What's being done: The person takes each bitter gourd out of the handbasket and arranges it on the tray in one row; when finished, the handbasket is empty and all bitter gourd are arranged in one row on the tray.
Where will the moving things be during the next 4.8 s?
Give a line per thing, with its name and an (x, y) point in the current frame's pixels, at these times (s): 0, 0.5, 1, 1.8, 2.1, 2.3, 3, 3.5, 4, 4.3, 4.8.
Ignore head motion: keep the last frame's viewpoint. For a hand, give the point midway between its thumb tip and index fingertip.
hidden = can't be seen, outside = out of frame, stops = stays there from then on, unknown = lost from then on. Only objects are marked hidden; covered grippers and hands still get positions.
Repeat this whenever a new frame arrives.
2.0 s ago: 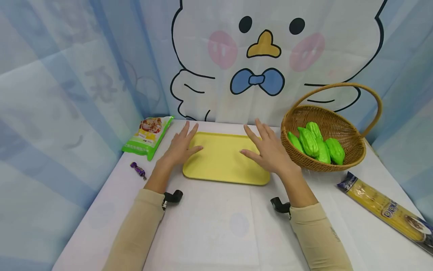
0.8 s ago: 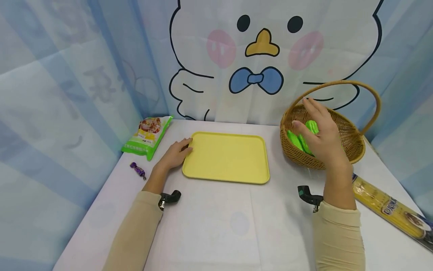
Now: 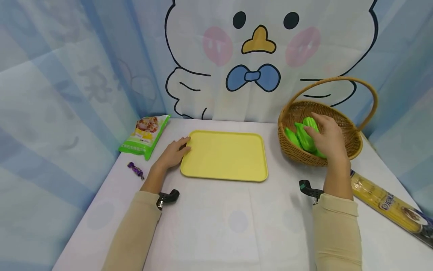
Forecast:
green bitter gourd: (304, 137) (304, 137) (304, 137) (305, 136) (305, 136) (305, 136) (304, 132) (310, 123) (310, 120) (307, 127) (283, 127)
right hand: (308, 118) (305, 124) (302, 128) (300, 131) (299, 132) (301, 131) (301, 129) (305, 122) (305, 118) (303, 124) (283, 126)

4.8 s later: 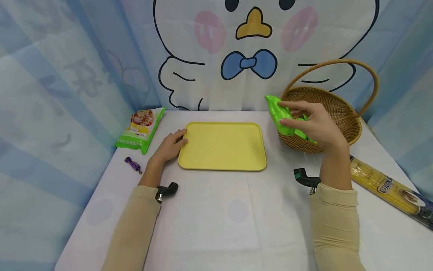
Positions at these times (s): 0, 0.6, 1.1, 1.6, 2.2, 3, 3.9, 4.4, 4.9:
green bitter gourd: (280, 116) (254, 110) (237, 120) (216, 131) (203, 138) (196, 140) (192, 140) stops
right hand: (280, 115) (256, 109) (238, 120) (216, 131) (203, 138) (197, 140) stops

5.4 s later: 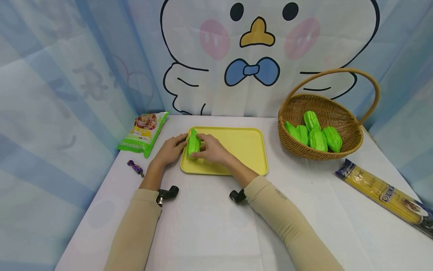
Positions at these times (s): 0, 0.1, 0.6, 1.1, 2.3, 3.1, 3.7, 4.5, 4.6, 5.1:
right hand: (195, 145) (195, 145) (196, 144) (194, 145) (201, 136) (235, 124) (260, 114) (299, 107) (302, 108) (311, 113)

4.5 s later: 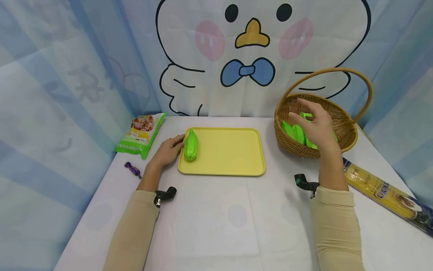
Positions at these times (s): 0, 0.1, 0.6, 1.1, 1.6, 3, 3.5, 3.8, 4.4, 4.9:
green bitter gourd: (312, 142) (312, 142) (312, 142) (312, 142) (312, 142) (314, 137) (314, 135) (313, 130) (315, 117) (302, 112)
right hand: (294, 106) (297, 107) (307, 113) (309, 121) (307, 123) (306, 130) (307, 124) (307, 116) (313, 103) (301, 100)

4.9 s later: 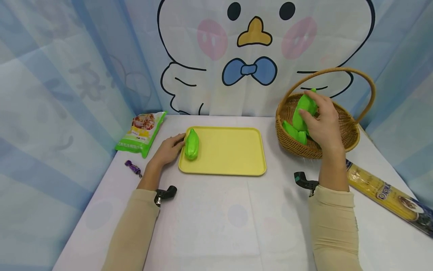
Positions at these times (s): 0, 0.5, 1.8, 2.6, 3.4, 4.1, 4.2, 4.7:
green bitter gourd: (304, 111) (283, 112) (238, 137) (223, 145) (212, 147) (208, 144) stops
right hand: (303, 100) (281, 101) (236, 131) (222, 138) (210, 140) (205, 139) stops

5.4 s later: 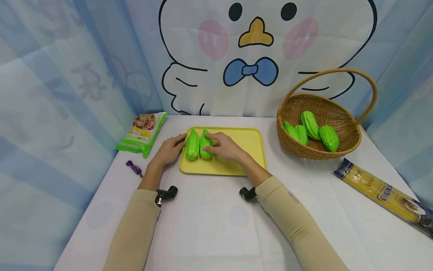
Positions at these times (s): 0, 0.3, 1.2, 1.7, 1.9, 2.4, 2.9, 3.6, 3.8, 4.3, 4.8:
right hand: (205, 141) (206, 142) (214, 136) (237, 123) (246, 119) (274, 108) (293, 108) (317, 112) (319, 115) (318, 123) (320, 126)

